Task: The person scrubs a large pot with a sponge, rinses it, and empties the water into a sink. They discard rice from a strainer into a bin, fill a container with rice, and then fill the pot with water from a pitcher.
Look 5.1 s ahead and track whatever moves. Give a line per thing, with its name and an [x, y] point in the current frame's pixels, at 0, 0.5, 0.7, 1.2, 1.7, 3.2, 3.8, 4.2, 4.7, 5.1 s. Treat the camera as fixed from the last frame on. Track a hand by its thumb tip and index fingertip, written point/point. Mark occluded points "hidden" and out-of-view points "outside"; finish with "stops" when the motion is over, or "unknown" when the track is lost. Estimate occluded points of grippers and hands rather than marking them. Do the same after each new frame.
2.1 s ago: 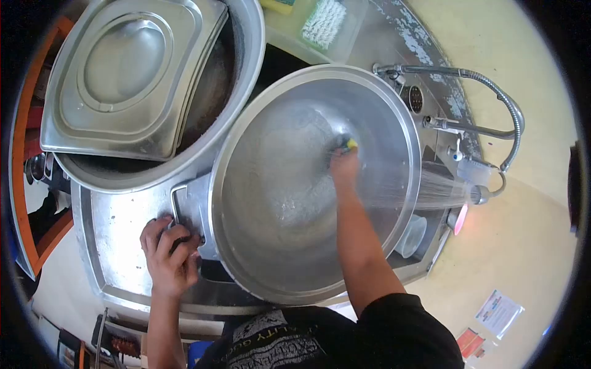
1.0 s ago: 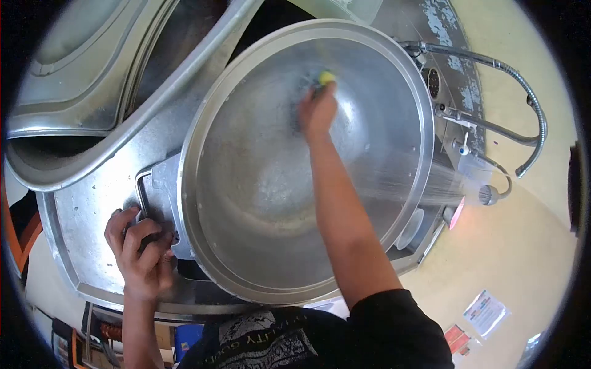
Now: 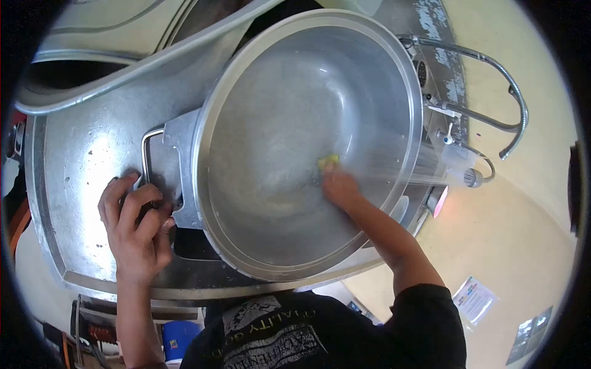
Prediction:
large aluminium pot: [306, 146] [308, 144] [305, 150] [299, 153] [298, 156] [285, 172] [292, 171] [290, 173] [295, 171] [293, 176]
yellow sponge with scourer: [328, 164] [348, 122] [324, 167] [276, 161] [279, 142] [264, 174] [264, 175] [275, 155] [256, 172] [279, 196]
left hand: [166, 223]/[161, 216] [163, 220]/[159, 212] [164, 220]/[159, 213] [165, 221]/[160, 216] [166, 220]/[160, 215] [160, 215]/[156, 212] [158, 215]/[155, 211] [162, 218]/[159, 213] [159, 215]/[159, 211] [156, 215]/[156, 215]
right hand: [332, 164]/[335, 156] [336, 142]/[343, 133] [321, 174]/[328, 165] [283, 178]/[287, 171] [285, 167]/[283, 160] [280, 178]/[279, 168] [275, 178]/[270, 173] [287, 173]/[280, 167] [270, 175]/[261, 162] [293, 186]/[280, 183]

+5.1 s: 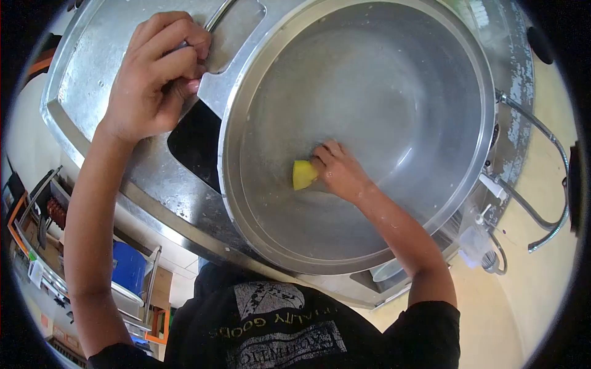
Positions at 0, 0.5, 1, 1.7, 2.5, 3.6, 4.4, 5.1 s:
large aluminium pot: [356, 132] [353, 127] [354, 138] [359, 132] [355, 129] [360, 147] [386, 134] [385, 140]
yellow sponge with scourer: [306, 173] [296, 155] [302, 109] [297, 105] [299, 169] [355, 181] [409, 82] [330, 30]
left hand: [182, 82]/[184, 74] [184, 69]/[188, 63] [183, 71]/[187, 64] [181, 97]/[185, 89] [183, 107]/[183, 96] [183, 97]/[178, 91] [186, 100]/[184, 95] [185, 91]/[184, 88]
right hand: [325, 171]/[314, 160] [310, 155]/[308, 147] [316, 125]/[319, 106] [309, 137]/[309, 118] [312, 175]/[309, 153] [354, 198]/[355, 183] [411, 97]/[411, 95] [297, 50]/[295, 43]

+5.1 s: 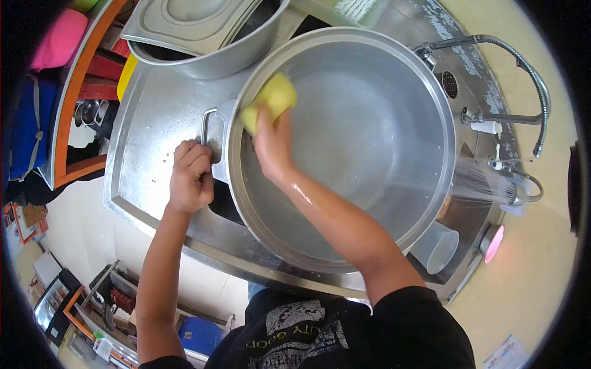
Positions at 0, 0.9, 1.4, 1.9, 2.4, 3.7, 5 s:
yellow sponge with scourer: [270, 101] [369, 86] [282, 192] [405, 177] [411, 145] [300, 195] [333, 184]
right hand: [256, 126]/[256, 120] [378, 95]/[380, 94] [283, 196]/[286, 194] [412, 188]/[410, 182] [415, 160]/[413, 155] [314, 195]/[312, 181] [339, 190]/[345, 175]

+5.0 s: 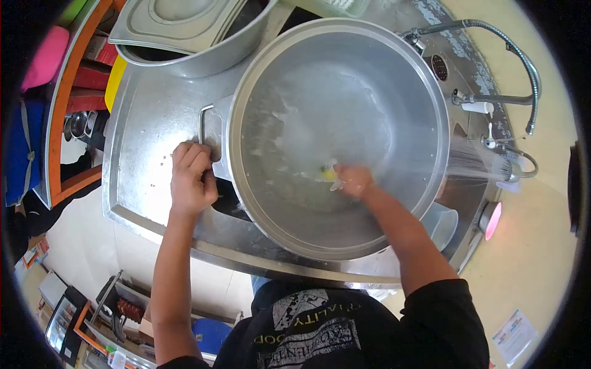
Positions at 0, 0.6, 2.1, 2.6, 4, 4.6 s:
large aluminium pot: [338, 139] [336, 140] [343, 133] [333, 132] [344, 136] [343, 125]
yellow sponge with scourer: [330, 173] [311, 182] outside stops
left hand: [207, 174]/[207, 168] [206, 170]/[207, 165] [210, 176]/[213, 162] [193, 155]/[189, 143] [240, 118]/[204, 123] [237, 125]/[207, 134]
right hand: [336, 177]/[342, 162] [324, 181]/[324, 168] outside [485, 146]/[485, 146] [454, 140]/[459, 150] [448, 141]/[449, 147]

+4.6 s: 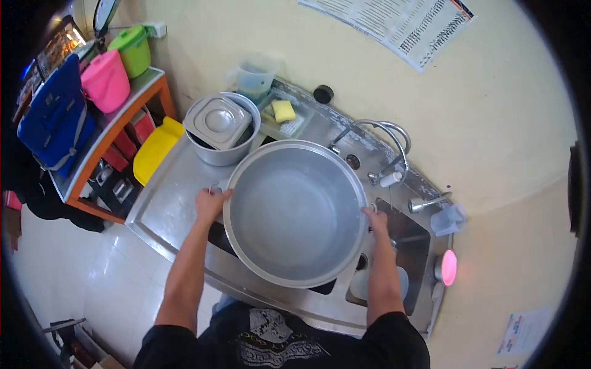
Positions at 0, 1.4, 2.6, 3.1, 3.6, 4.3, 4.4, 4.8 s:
large aluminium pot: [295, 214] [409, 267] [433, 223] [417, 246] [258, 310] [93, 358] [83, 351] hidden
left hand: [231, 191]/[214, 196] [272, 245]/[274, 259] [293, 245]/[315, 257] [290, 276]/[304, 274] [132, 368]/[146, 353] unknown
right hand: [365, 207]/[370, 213] [448, 138]/[468, 152] [399, 41]/[416, 25] [513, 183]/[528, 182] [393, 322]/[421, 283] [68, 328]/[74, 318] [57, 315]/[62, 304] unknown

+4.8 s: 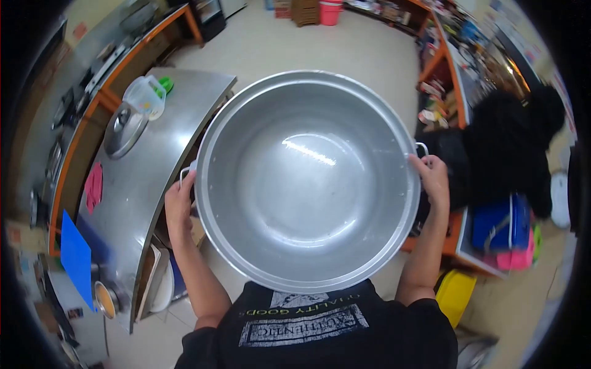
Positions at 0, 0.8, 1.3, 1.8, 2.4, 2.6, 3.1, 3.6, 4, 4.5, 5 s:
large aluminium pot: [307, 181] [304, 24] [259, 4] [216, 1] outside outside [127, 9] [133, 11] [134, 15] [133, 17] [134, 20]
left hand: [193, 171]/[198, 186] [253, 17]/[243, 28] [215, 23]/[215, 33] [182, 11]/[179, 17] [125, 8]/[126, 12] [109, 13]/[109, 16] [98, 23]/[98, 26] [109, 24]/[109, 26] [109, 30]/[109, 32] stops
right hand: [411, 157]/[421, 167] [370, 25]/[378, 32] outside outside outside outside outside outside [148, 1]/[150, 1] stops

